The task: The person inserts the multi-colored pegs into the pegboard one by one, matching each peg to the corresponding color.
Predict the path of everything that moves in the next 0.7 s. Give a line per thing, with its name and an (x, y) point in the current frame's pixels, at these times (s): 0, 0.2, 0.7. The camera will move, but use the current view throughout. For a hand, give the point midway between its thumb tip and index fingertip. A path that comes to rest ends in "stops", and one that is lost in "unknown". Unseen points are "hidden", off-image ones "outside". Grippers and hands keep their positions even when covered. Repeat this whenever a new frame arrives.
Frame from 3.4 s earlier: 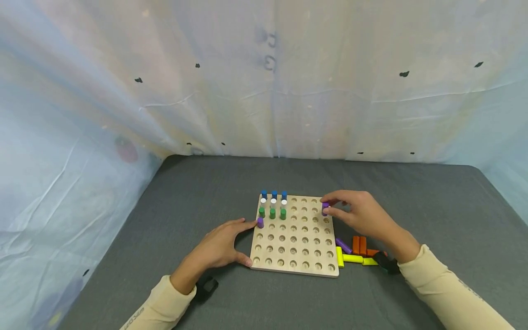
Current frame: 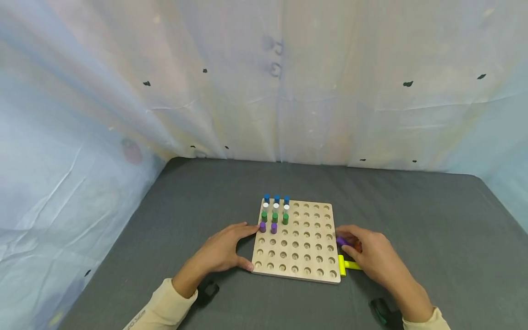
purple peg: (342, 242) (341, 239) (337, 232)

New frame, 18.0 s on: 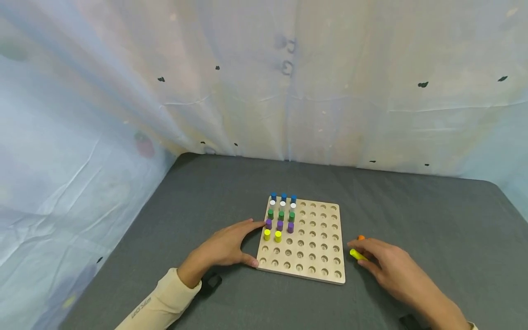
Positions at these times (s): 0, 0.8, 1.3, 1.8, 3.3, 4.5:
yellow peg: (358, 256) (336, 239) (312, 236) (291, 236) stops
right hand: (350, 257) (332, 242) (308, 238) (287, 238) (312, 243) (377, 260)

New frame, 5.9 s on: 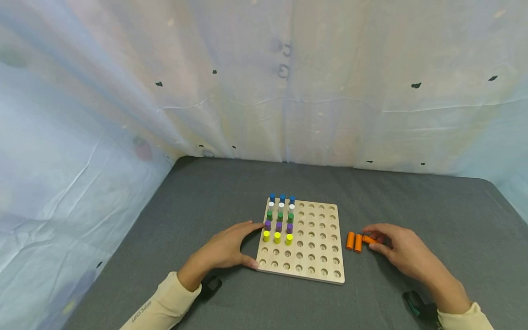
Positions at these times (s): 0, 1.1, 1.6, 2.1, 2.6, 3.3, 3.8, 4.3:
orange peg: (370, 240) (369, 233) (353, 230) (333, 232) (307, 239) (272, 244) (264, 245) (264, 243)
right hand: (363, 241) (364, 234) (350, 230) (327, 234) (301, 242) (266, 245) (258, 247) (258, 246)

